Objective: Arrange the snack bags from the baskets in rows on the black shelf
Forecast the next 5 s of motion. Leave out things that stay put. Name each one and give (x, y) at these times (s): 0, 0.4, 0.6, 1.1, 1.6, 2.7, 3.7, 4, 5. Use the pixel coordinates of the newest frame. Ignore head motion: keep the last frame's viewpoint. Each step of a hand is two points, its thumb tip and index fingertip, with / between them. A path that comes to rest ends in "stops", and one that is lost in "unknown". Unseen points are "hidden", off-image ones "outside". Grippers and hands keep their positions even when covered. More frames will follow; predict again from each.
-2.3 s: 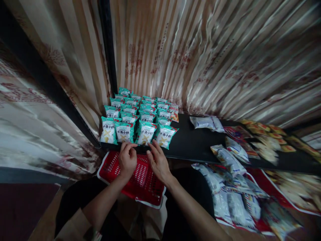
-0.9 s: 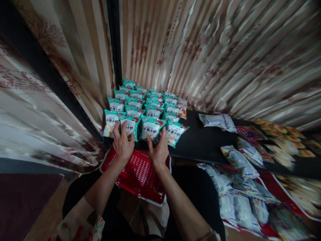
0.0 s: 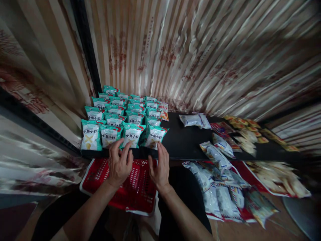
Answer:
left hand: (129, 152)/(131, 142) (131, 152)/(136, 145) (130, 151)/(133, 144) (132, 151)/(136, 144) (138, 154)/(145, 149) (141, 151)/(147, 149) stops
right hand: (151, 157)/(158, 144) (156, 148)/(166, 139) (154, 147)/(164, 138) (152, 148)/(158, 139) (158, 138)/(160, 132) (159, 115)/(156, 114) (141, 104)/(138, 104) (139, 106)/(138, 106) (139, 100)/(138, 101)

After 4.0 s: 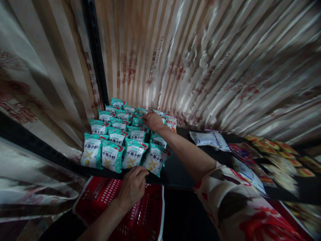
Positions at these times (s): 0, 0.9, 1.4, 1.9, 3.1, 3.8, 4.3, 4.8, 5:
left hand: (141, 175)/(150, 175) (141, 175)/(150, 175) (140, 175)/(149, 175) (140, 178)/(149, 178) (146, 180)/(155, 170) (150, 181)/(159, 172) (153, 181)/(162, 175) (156, 185)/(166, 181) (160, 190)/(169, 186)
right hand: (144, 121)/(143, 121) (144, 114)/(143, 115) (146, 111)/(145, 109) (176, 127)/(172, 129) (170, 148)/(165, 141) (170, 132)/(161, 131) (174, 123)/(163, 120) (177, 128)/(173, 125) (176, 133)/(173, 130)

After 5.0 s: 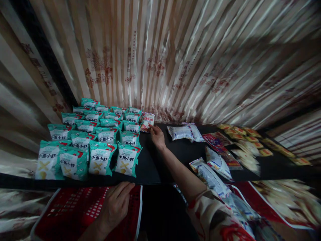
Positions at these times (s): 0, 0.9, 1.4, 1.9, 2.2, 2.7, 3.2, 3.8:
red and white striped-edge snack bag: (147, 123) (158, 122) stops
red and white striped-edge snack bag: (179, 133) (179, 133) (175, 135) (181, 134) (191, 149) (189, 185) (191, 192) (173, 166)
left hand: (125, 191)/(135, 186) (139, 207)/(148, 200) (160, 218)/(171, 214) (177, 210)/(184, 204) (193, 202)/(181, 186) (182, 191)/(181, 185) (192, 188)/(187, 177) (171, 161)/(167, 160)
right hand: (151, 129)/(149, 126) (163, 135)/(161, 126) (179, 145)/(174, 132) (196, 137)/(191, 128) (226, 154)/(217, 151) outside/(227, 192) (237, 229)/(205, 200) (195, 191)/(181, 178)

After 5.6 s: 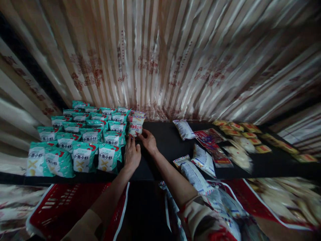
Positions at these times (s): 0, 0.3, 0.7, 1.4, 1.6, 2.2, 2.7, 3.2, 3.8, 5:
red and white striped-edge snack bag: (193, 176) (193, 176) (193, 176) (190, 174) (188, 176) (176, 196) (174, 196) (173, 197) (168, 183) (142, 143)
left hand: (138, 145)/(135, 138) (144, 155)/(146, 150) (191, 182)/(195, 180) (176, 210)/(177, 205) (169, 206)/(171, 203) (167, 194)/(168, 188) (156, 194)/(153, 191) (163, 209)/(157, 196) (156, 193)/(149, 186) (135, 170)/(136, 160)

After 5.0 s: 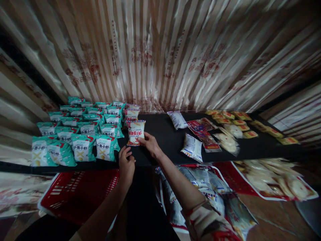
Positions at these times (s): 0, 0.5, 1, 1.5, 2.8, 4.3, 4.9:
red and white striped-edge snack bag: (135, 133) (131, 128) (130, 128) (130, 128) (129, 123) stops
red and white striped-edge snack bag: (192, 147) (192, 147) (192, 147) (192, 147) (178, 153) (146, 160) (135, 141)
left hand: (131, 157)/(131, 148) (131, 151)/(132, 141) (132, 150)/(132, 141) (132, 150)/(132, 140) (141, 169)/(144, 164) (135, 169)/(134, 163) (128, 162)/(125, 152)
right hand: (138, 138)/(138, 134) (132, 135)/(133, 129) (133, 134)/(134, 128) (133, 134)/(134, 129) (180, 164)/(180, 153) (148, 178)/(147, 163) (136, 151)/(137, 144)

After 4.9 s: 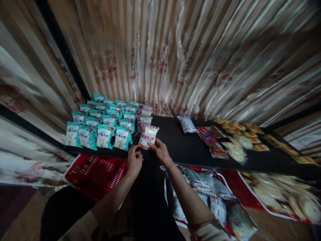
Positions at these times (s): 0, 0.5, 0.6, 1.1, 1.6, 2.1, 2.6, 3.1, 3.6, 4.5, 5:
red and white striped-edge snack bag: (187, 124) (187, 124) (187, 124) (187, 124) (187, 124) (187, 124) (186, 124) (182, 130) (179, 146) (159, 158) (145, 141)
left hand: (140, 153)/(138, 145) (140, 154)/(141, 143) (140, 153)/(141, 143) (139, 152)/(141, 142) (138, 152)/(140, 143) (142, 154)/(145, 146) (145, 156)/(148, 149) (149, 158)/(153, 152) (161, 161)/(161, 158) (157, 170)/(154, 158) (139, 162)/(138, 148)
right hand: (149, 143)/(149, 139) (146, 140)/(146, 135) (146, 140)/(146, 135) (146, 139)/(147, 133) (145, 140)/(147, 133) (159, 141)/(158, 137) (188, 128)/(193, 123) (183, 137)/(189, 131) (189, 156)/(181, 154) (161, 173)/(157, 166) (146, 151)/(146, 146)

